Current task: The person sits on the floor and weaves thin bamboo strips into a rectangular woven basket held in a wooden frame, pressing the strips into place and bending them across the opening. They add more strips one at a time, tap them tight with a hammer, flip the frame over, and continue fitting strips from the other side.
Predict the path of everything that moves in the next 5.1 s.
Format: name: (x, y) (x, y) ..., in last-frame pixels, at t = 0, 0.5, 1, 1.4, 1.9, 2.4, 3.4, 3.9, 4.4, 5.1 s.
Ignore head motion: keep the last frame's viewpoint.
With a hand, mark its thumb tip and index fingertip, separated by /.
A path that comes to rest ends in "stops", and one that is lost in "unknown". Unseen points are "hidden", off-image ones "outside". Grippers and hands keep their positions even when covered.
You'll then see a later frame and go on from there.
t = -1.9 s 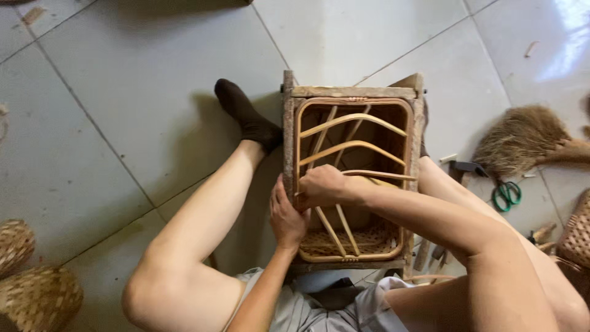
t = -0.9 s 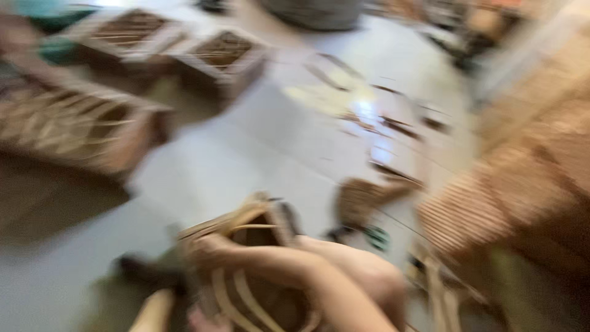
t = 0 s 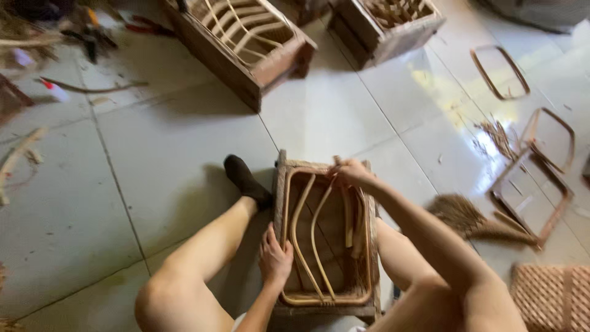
wooden frame holding a woven basket: (327, 240) (327, 225) (326, 208) (322, 195) (330, 183) (321, 179) (324, 237) (324, 235) (326, 234) (314, 238)
bunch of short curved bamboo strips: (352, 214) (337, 211) (326, 205) (286, 180) (223, 141) (138, 97) (91, 114) stops
pair of long bamboo strips: (305, 235) (305, 235) (305, 235) hidden hidden hidden (310, 232) (307, 229) (397, 189) (407, 267)
left hand: (287, 240)/(268, 221) (288, 238)/(270, 220) (290, 221)/(272, 212) (296, 222)/(276, 212) (298, 225)/(278, 207) (300, 227)/(278, 211) (286, 245)/(268, 228) (286, 241)/(268, 223) (286, 233)/(269, 215) (282, 244)/(263, 232)
right hand: (328, 170)/(325, 176) (327, 168)/(327, 175) (306, 167)/(312, 170) (317, 159)/(316, 165) (230, 205)/(216, 198) (177, 146)/(156, 130) (304, 231)/(308, 222) (299, 244)/(300, 243) (391, 199)/(400, 192) (297, 277)/(299, 279)

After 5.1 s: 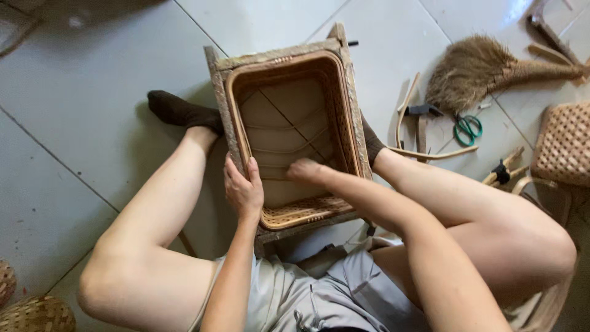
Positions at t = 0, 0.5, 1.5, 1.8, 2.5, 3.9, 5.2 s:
wooden frame holding a woven basket: (290, 140) (286, 138) (280, 143) (283, 142) (287, 143) (293, 139) (244, 130)
bunch of flat bamboo strips: (277, 152) (277, 152) (283, 156) (287, 151) (316, 136) (392, 118) (392, 118)
left hand: (252, 159)/(228, 151) (250, 161)/(225, 154) (245, 176)/(219, 161) (250, 174)/(221, 160) (302, 172)/(280, 146) (335, 184)/(316, 169) (282, 189)/(274, 163)
right hand: (290, 180)/(294, 181) (282, 166)/(276, 159) (273, 160)/(271, 152) (282, 156)/(281, 152) (334, 139)/(328, 135) (334, 171)/(338, 160) (419, 156)/(418, 144)

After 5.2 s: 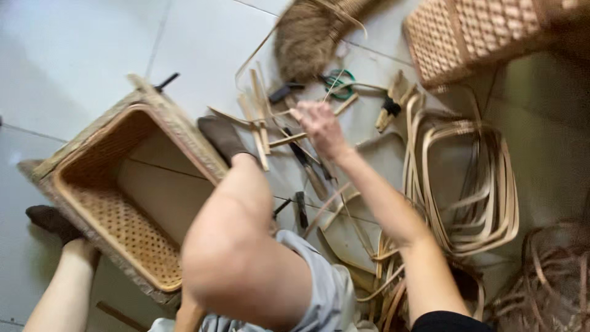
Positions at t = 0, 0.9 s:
wooden frame holding a woven basket: (134, 192) (186, 216)
small dark metal tool: (301, 210) (207, 92)
left hand: (180, 231)/(162, 211) (61, 200)/(58, 201)
right hand: (301, 127)/(292, 117) (215, 105)/(209, 92)

